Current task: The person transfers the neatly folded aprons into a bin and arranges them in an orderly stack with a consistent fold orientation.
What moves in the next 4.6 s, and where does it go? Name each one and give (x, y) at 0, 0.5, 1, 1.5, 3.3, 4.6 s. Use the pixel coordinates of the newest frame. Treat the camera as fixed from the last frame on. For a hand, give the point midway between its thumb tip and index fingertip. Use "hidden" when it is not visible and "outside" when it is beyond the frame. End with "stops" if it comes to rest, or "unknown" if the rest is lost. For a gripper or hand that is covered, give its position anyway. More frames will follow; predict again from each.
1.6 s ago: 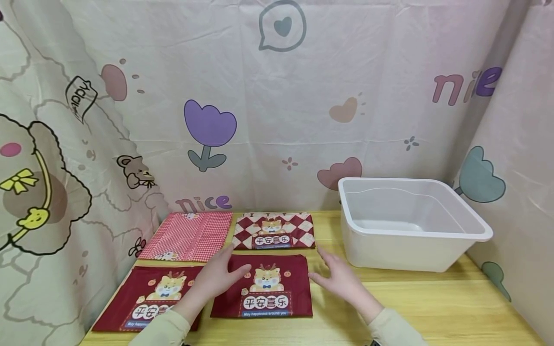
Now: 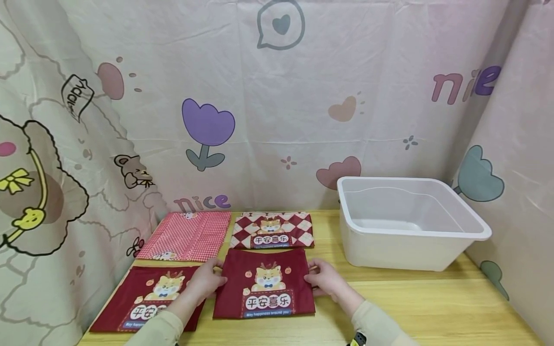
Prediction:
folded dark red apron with cartoon dog: (266, 283) (267, 264) (270, 233) (296, 211) (390, 225) (390, 225)
left hand: (219, 277) (216, 257) (215, 226) (240, 204) (358, 181) (343, 199)
right hand: (299, 278) (304, 257) (311, 222) (338, 199) unknown

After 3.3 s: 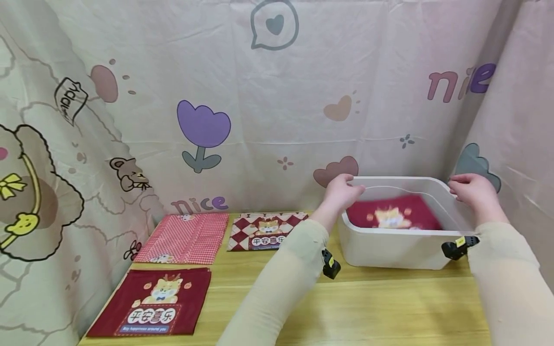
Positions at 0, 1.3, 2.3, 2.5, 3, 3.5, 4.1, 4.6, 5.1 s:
left hand: (354, 181) (339, 199) (296, 212) (284, 214) (262, 220) (246, 218) (234, 220) (227, 224) (223, 228)

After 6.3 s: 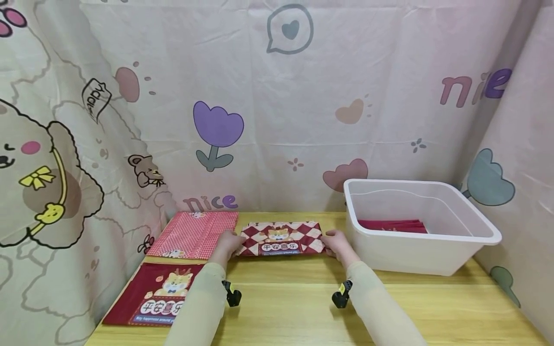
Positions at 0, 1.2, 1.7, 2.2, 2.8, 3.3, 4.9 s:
folded red and cream diamond-pattern apron: (280, 239) (280, 237) (276, 226) (273, 215) (283, 198) (307, 189) (404, 185)
left hand: (234, 240) (232, 236) (225, 226) (219, 212) (224, 197) (248, 189) (345, 184)
right hand: (319, 238) (318, 235) (315, 224) (315, 212) (328, 194) (355, 186) unknown

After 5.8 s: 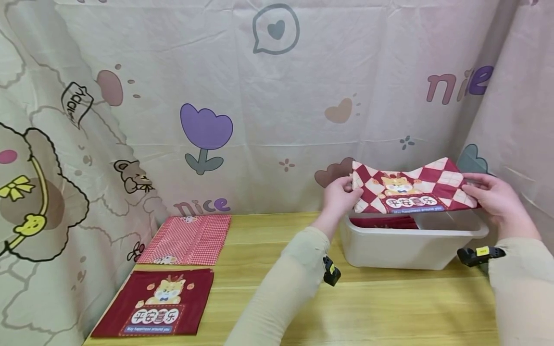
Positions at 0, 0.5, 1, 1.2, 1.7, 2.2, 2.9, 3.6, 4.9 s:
folded red and cream diamond-pattern apron: (409, 188) (395, 227) stops
left hand: (355, 187) (355, 195) (358, 201) (356, 206) (349, 218) (329, 231) (289, 241) (233, 252) (153, 285)

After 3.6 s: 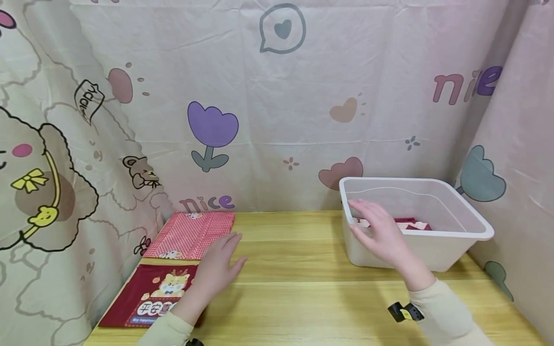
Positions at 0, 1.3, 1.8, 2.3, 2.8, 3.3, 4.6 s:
folded dark red apron with cartoon dog: (163, 294) (163, 294) (174, 293) (184, 292) (226, 284) (256, 278) (276, 276)
left hand: (237, 248) (158, 278) unknown
right hand: (346, 217) (285, 258) (278, 270) (279, 269) (284, 267) (295, 259) (312, 258)

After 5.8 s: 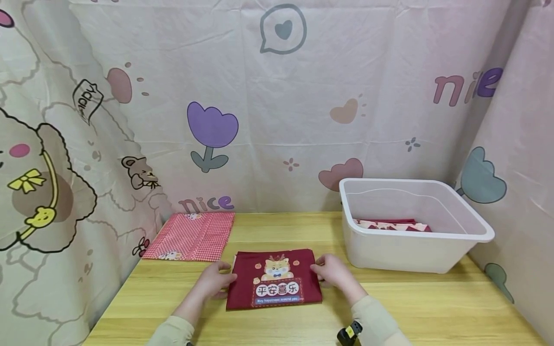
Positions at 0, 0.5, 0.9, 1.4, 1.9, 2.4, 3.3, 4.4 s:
folded dark red apron with cartoon dog: (276, 278) (277, 278) (276, 275) (274, 262) (274, 241) (284, 225) (320, 205) (391, 192)
left hand: (227, 275) (227, 277) (225, 272) (221, 260) (216, 236) (224, 221) (262, 198) (334, 187)
right hand: (309, 271) (308, 271) (306, 267) (307, 254) (311, 231) (324, 215) (363, 195) (429, 177)

